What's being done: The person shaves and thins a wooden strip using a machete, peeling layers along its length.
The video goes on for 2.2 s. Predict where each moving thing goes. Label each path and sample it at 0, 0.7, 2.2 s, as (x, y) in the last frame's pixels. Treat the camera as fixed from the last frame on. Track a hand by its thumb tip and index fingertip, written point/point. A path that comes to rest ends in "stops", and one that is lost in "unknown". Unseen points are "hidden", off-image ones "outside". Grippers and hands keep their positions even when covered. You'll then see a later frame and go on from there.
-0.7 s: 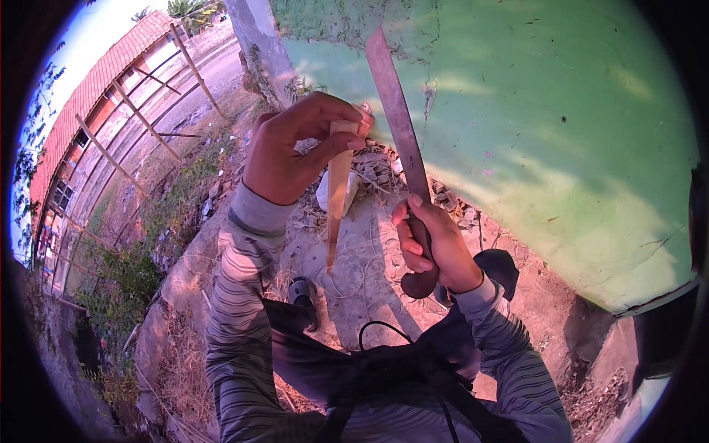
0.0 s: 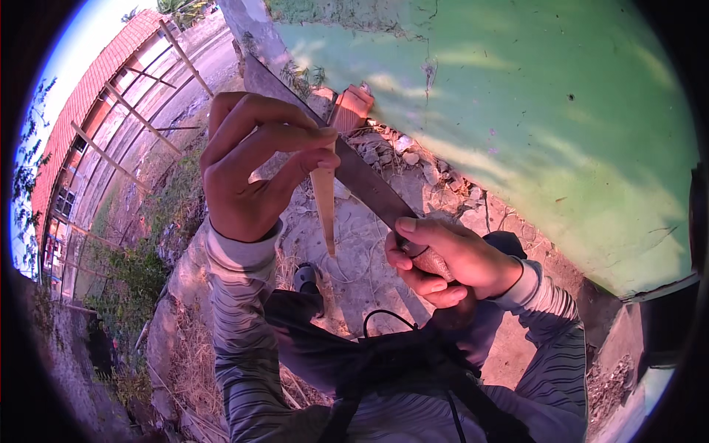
machete: (366, 185) (396, 179) (368, 184)
thin wooden strip: (323, 194) (342, 195) (325, 199)
left hand: (324, 156)/(319, 137) (359, 153)/(364, 132) (338, 150)/(328, 138)
right hand: (406, 218)/(410, 267) (416, 215)/(433, 250) (386, 224)/(405, 248)

